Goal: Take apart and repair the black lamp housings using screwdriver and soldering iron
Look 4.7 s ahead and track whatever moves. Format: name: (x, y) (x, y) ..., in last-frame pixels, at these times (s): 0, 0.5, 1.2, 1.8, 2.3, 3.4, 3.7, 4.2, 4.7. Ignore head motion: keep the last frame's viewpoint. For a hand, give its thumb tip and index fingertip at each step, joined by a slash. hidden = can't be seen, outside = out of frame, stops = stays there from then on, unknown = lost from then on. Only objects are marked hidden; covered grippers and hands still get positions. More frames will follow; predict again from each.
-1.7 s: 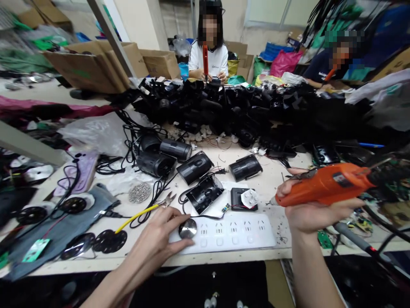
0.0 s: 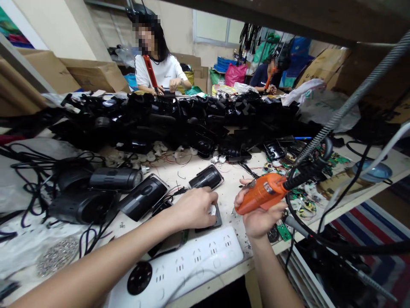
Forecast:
orange electric screwdriver: (263, 193) (249, 198) (248, 199) (247, 196) (245, 196) (243, 201) (251, 195) (243, 193) (244, 194)
small round silver motor: hidden (182, 216) (207, 215) (206, 212) (206, 217) (206, 216) (209, 214) stops
left hand: (214, 217)/(214, 208) (173, 218)/(188, 210) (212, 220)/(205, 213) (206, 222)/(209, 205) (206, 215)/(214, 214) (211, 219)/(213, 210) (213, 221)/(215, 211) stops
right hand: (288, 203)/(244, 184) (271, 207)/(231, 188) (270, 209)/(230, 189) (269, 203)/(230, 187) (264, 200)/(228, 187) (266, 203)/(226, 190) (276, 200)/(227, 183) (269, 199)/(222, 184) (268, 200)/(221, 186)

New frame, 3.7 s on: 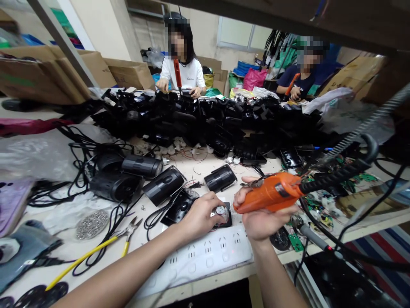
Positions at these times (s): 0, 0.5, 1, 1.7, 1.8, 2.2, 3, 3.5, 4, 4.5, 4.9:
orange electric screwdriver: (270, 194) (263, 191) (264, 192) (292, 199) (297, 203) (242, 195) (236, 190) (267, 186) (261, 185) (262, 187) (265, 191)
small round silver motor: (220, 210) (220, 209) (220, 209) (219, 210) (218, 210) (213, 212) (212, 212) (220, 209) (218, 206) (204, 212) (199, 212)
left hand: (224, 217)/(227, 208) (225, 218)/(225, 210) (226, 220)/(227, 210) (222, 222)/(226, 205) (221, 221)/(225, 207) (217, 219)/(218, 214) (216, 220)/(217, 211) (216, 217)/(223, 205) (217, 213)/(221, 207) (199, 216)/(208, 209) (197, 192)/(200, 186)
right hand: (298, 202)/(246, 181) (290, 199)/(241, 181) (289, 200)/(240, 182) (330, 220)/(254, 183) (336, 228)/(250, 185) (268, 205)/(220, 185) (259, 196)/(217, 183) (294, 195)/(248, 176) (282, 191)/(248, 177) (285, 193)/(248, 180) (287, 197)/(252, 181)

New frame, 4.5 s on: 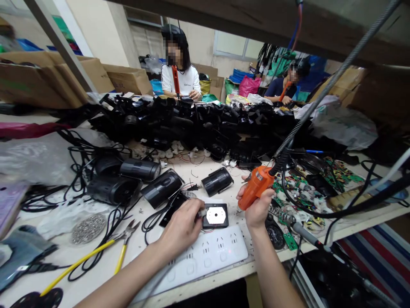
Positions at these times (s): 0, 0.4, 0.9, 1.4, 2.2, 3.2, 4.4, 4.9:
orange electric screwdriver: (256, 187) (260, 189) (267, 192) (268, 197) (275, 197) (261, 180) (267, 174) (267, 174)
small round silver motor: hidden hidden hidden (190, 157) (217, 209) (216, 212) (210, 213) (216, 211)
left hand: (197, 218)/(205, 210) (195, 193)/(198, 188) (201, 158)/(199, 154) (191, 159)/(193, 151) (218, 211)/(222, 209) (213, 223)/(216, 213) (209, 223)/(213, 204) (209, 223)/(209, 226)
right hand: (277, 191)/(243, 181) (279, 195)/(247, 182) (283, 205)/(250, 188) (286, 203)/(252, 188) (288, 206)/(246, 199) (264, 190)/(260, 182) (223, 213)/(206, 208) (228, 215)/(220, 200)

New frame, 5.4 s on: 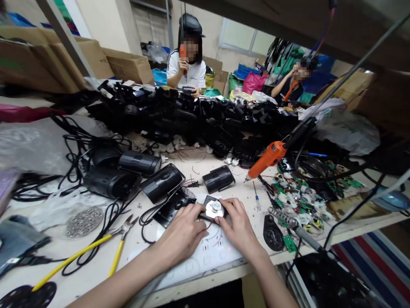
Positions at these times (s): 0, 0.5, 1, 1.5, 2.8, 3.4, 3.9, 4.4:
orange electric screwdriver: (267, 160) (267, 160) (267, 160) (286, 180) (212, 202) (223, 205) (284, 225) (289, 213)
open black lamp housing half: (174, 207) (174, 207) (174, 207) (182, 210) (158, 220) (159, 220) (152, 221) (152, 221)
left hand: (207, 229)/(204, 234) (212, 211)/(216, 206) (214, 212)/(220, 206) (193, 194)/(197, 181) (154, 219)/(132, 234) (156, 203)/(149, 214) unknown
right hand: (221, 216)/(218, 200) (222, 215)/(216, 201) (247, 207)/(245, 199) (258, 178)/(272, 167) (202, 203)/(208, 194) (220, 195)/(223, 189) (281, 211)/(280, 201) (271, 205)/(276, 200)

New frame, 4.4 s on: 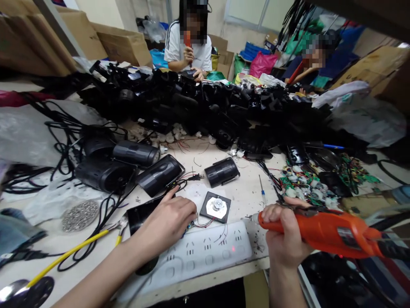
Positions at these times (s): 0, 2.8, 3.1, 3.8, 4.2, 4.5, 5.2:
orange electric screwdriver: (320, 231) hidden (315, 279) hidden hidden hidden hidden
left hand: (194, 212)/(192, 220) (68, 207)/(69, 214) (73, 209)/(71, 215) (159, 251)/(162, 253) (182, 260)/(185, 266) (185, 261)/(188, 267) (210, 221)/(210, 226)

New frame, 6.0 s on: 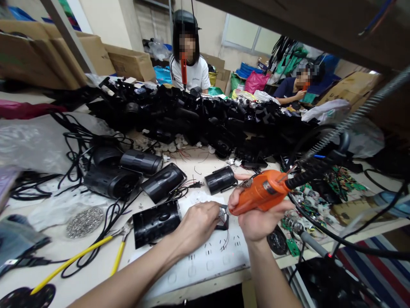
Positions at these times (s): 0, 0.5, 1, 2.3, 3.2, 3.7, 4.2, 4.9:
orange electric screwdriver: (259, 192) (248, 188) (278, 199) (236, 189) (267, 204) (262, 201) (255, 199) (254, 198)
left hand: (216, 216)/(217, 222) (214, 218)/(216, 221) (214, 217)/(216, 220) (213, 221)/(220, 206) (216, 218)/(221, 213) stops
right hand: (298, 203)/(239, 179) (277, 194)/(230, 183) (322, 215)/(243, 183) (267, 199)/(217, 182) (305, 215)/(243, 191) (300, 213)/(240, 189) (283, 205)/(234, 191) (283, 204)/(230, 188)

